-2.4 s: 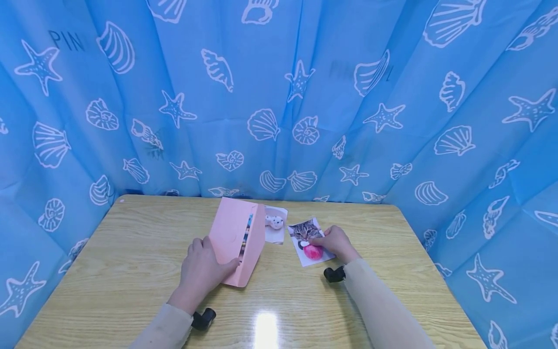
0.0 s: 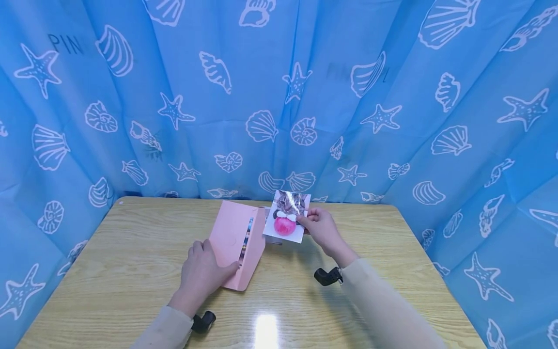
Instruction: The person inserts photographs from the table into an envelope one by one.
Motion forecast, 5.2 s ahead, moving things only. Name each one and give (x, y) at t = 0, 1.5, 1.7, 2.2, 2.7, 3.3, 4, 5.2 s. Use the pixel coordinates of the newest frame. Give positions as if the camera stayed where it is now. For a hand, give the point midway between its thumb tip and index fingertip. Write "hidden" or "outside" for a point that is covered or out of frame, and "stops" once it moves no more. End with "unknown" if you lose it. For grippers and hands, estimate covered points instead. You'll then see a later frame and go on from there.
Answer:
photo of cat with pink pompom: (287, 216) (260, 240) (258, 243) (257, 242) (255, 243) (254, 242) (252, 243) hidden
right hand: (306, 217) (277, 243) (275, 245) (277, 231) (269, 234) (268, 235) (262, 237) (268, 236)

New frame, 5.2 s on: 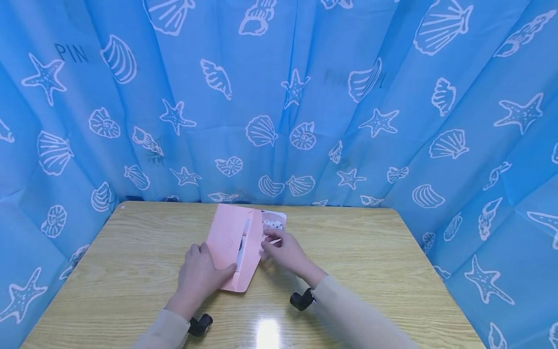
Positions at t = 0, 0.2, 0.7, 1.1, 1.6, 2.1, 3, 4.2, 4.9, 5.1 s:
photo of pale pink bow: (274, 223) (274, 223) (274, 223) (268, 224) (266, 228) (264, 229) (277, 223) (275, 205) (266, 212) (264, 215)
right hand: (268, 239) (280, 237) (286, 227) (284, 235) (285, 241) (288, 243) (302, 236) (298, 221) (287, 228) (285, 230)

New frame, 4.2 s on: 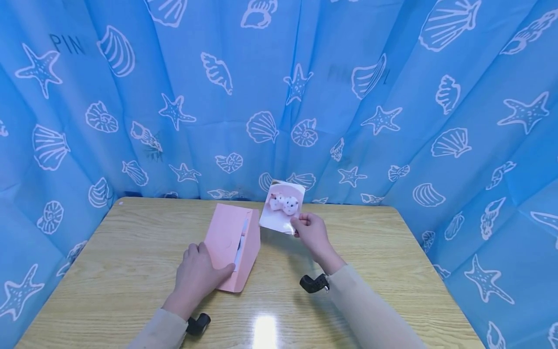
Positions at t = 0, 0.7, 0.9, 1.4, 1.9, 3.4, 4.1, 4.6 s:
photo of pale pink bow: (282, 207) (273, 212) (269, 215) (263, 225) (256, 236) (245, 238) (243, 236) hidden
right hand: (299, 219) (288, 226) (286, 228) (279, 238) (273, 249) (253, 243) (249, 241) (273, 237)

